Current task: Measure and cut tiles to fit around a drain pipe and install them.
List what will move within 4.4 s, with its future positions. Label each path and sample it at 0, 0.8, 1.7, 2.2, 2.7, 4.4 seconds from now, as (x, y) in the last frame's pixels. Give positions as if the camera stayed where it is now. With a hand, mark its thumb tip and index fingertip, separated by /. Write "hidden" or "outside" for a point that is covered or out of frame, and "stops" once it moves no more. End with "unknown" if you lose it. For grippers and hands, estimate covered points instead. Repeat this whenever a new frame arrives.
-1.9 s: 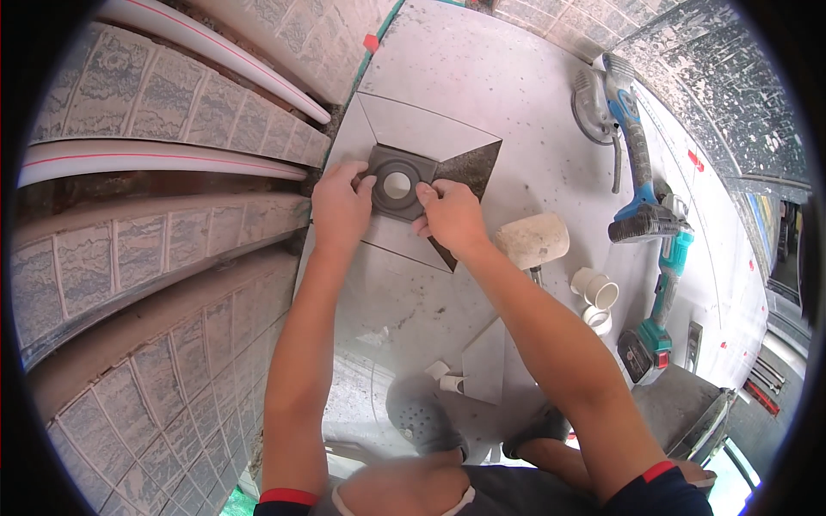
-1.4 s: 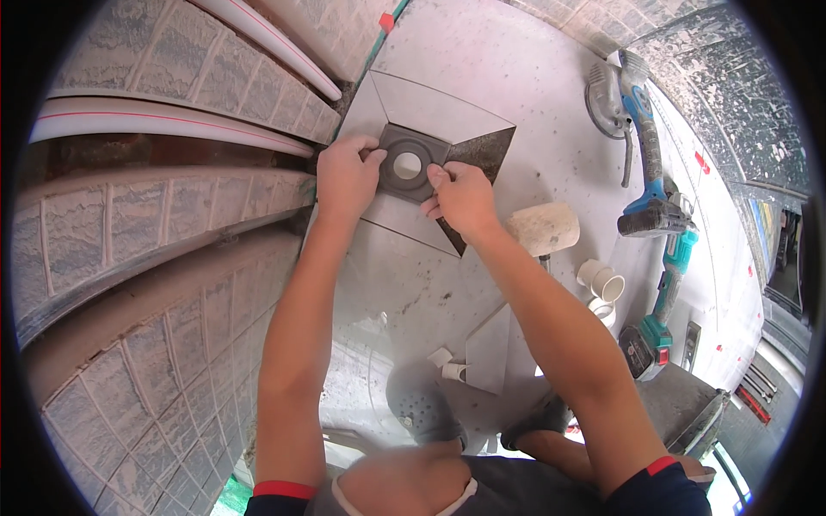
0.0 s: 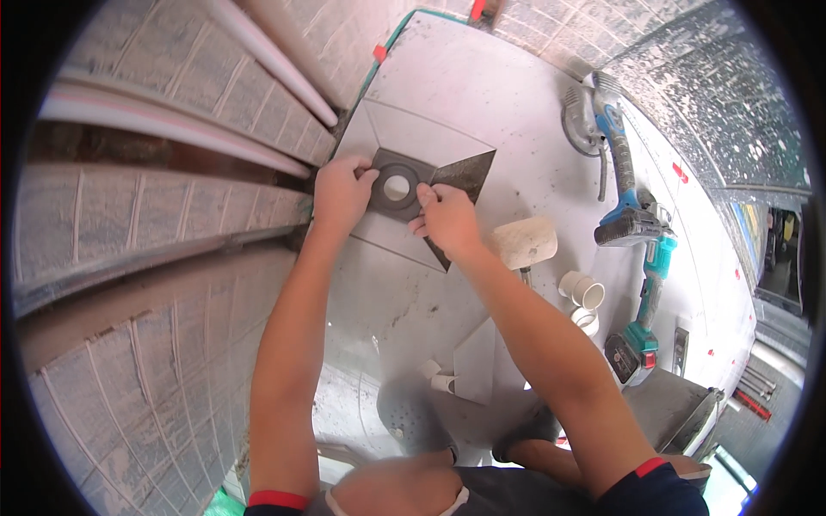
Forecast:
square gray floor drain: (398, 187) (396, 188) (399, 189) (399, 185) (396, 186) (342, 371)
left hand: (375, 173)/(368, 169) (374, 171)/(365, 167) (375, 172)/(369, 169) (376, 169)/(369, 166) (373, 170)/(366, 164) (326, 369)/(318, 357)
right hand: (423, 187)/(422, 211) (417, 189)/(418, 210) (418, 190)/(417, 210) (419, 188)/(419, 208) (415, 187)/(416, 208) (531, 302)/(544, 301)

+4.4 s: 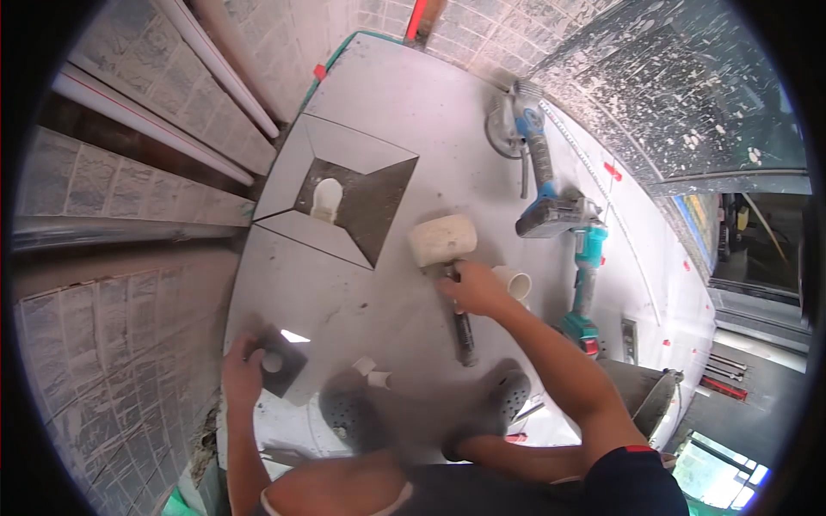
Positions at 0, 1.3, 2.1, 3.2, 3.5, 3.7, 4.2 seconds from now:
white rubber mallet: (444, 245) (452, 279) (463, 266) stops
trapezoid cut tile piece: (316, 236) (336, 234) (309, 319) stops
left hand: (257, 353)/(250, 341) (336, 207)/(340, 201) (295, 283)/(294, 281) (302, 193)/(298, 195) (299, 195)/(294, 195) (305, 191)/(301, 190) unknown
right hand: (440, 282)/(457, 284) (456, 305)/(469, 302) (349, 171)/(356, 183) (322, 173)/(332, 180) (318, 175)/(327, 182) (325, 171)/(334, 177) (327, 171)/(336, 176)

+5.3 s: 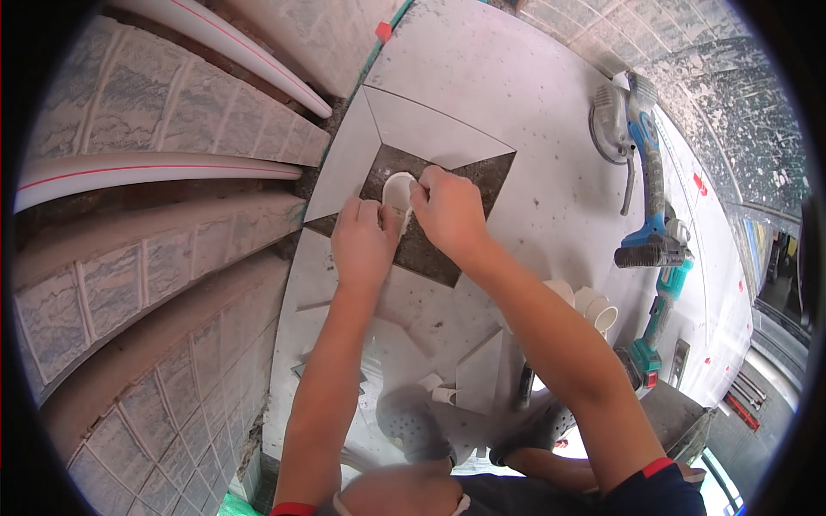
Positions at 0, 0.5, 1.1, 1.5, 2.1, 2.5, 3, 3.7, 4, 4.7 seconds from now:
white cut PVC pipe fitting: (399, 191) (401, 189) (387, 201) (393, 207) (397, 220) (397, 220) (400, 212) (401, 207) (405, 202) (403, 196)
left hand: (382, 209)/(377, 209) (389, 208)/(385, 209) (377, 219)/(370, 221) (377, 223)/(371, 230) (362, 260)/(368, 235) (366, 265)/(370, 230) (379, 248)/(378, 214) (387, 228)/(377, 231) (391, 220)/(381, 224) (396, 215)/(390, 220)
right hand: (413, 184)/(426, 191) (417, 184)/(429, 192) (406, 196)/(418, 202) (424, 256)/(419, 241) (445, 272)/(419, 244) (450, 262)/(428, 236) (444, 248)/(428, 228) (416, 218)/(429, 224) (419, 210)/(430, 222) (422, 201)/(429, 214)

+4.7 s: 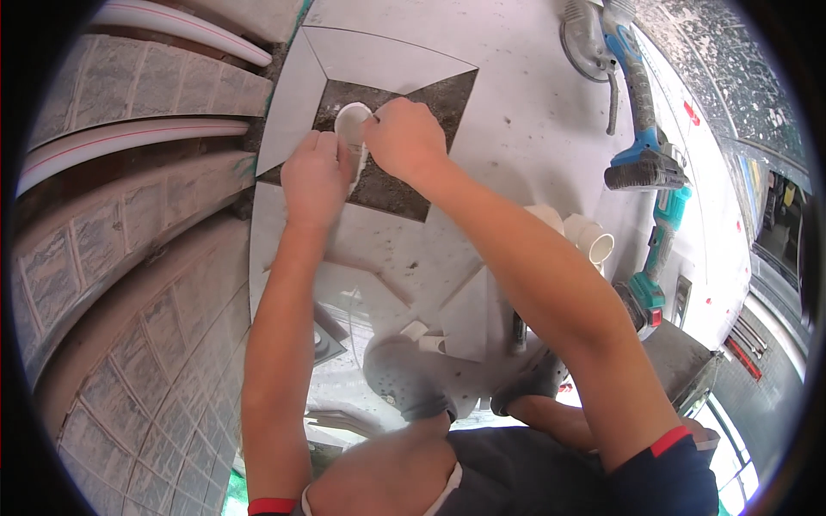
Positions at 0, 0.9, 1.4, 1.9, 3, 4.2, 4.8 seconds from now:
left hand: (343, 145)/(337, 151) (351, 145)/(343, 153) (346, 143)/(337, 156) (345, 138)/(336, 150) (327, 141)/(318, 150) (335, 138)/(327, 144) (338, 135)/(331, 136)
right hand: (372, 125)/(384, 140) (373, 129)/(386, 141) (368, 126)/(385, 138) (369, 126)/(388, 139) (353, 130)/(374, 141) (362, 133)/(382, 142) (365, 130)/(385, 140)

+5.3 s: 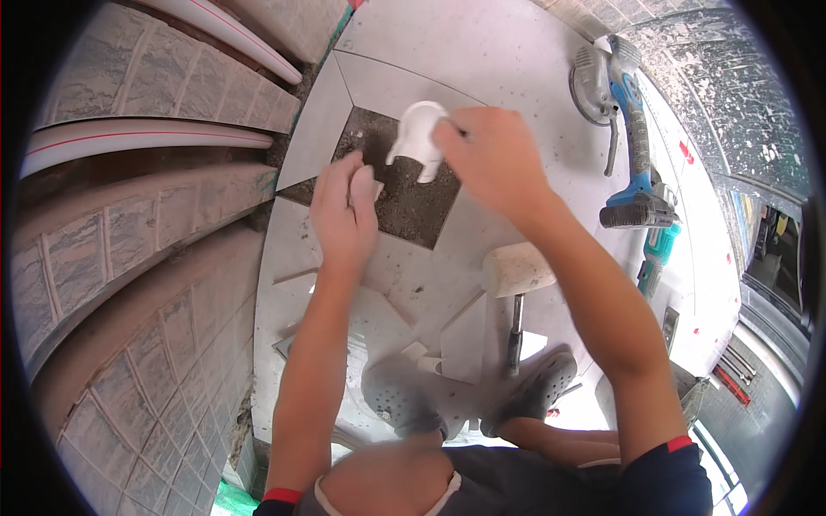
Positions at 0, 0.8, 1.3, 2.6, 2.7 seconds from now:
white cut PVC pipe fitting: (418, 138) (598, 415) (622, 384) (608, 361) (603, 349)
teal angle grinder: (658, 255) (658, 255) (658, 255) (670, 344) (663, 346)
left hand: (367, 171)/(360, 156) (590, 418)/(590, 382) (625, 385)/(628, 357) (582, 388)/(592, 346) (576, 378)/(588, 337)
right hand: (438, 126)/(455, 144) (619, 412)/(616, 415) (661, 364)/(652, 367) (684, 410)/(683, 399) (678, 411)/(678, 398)

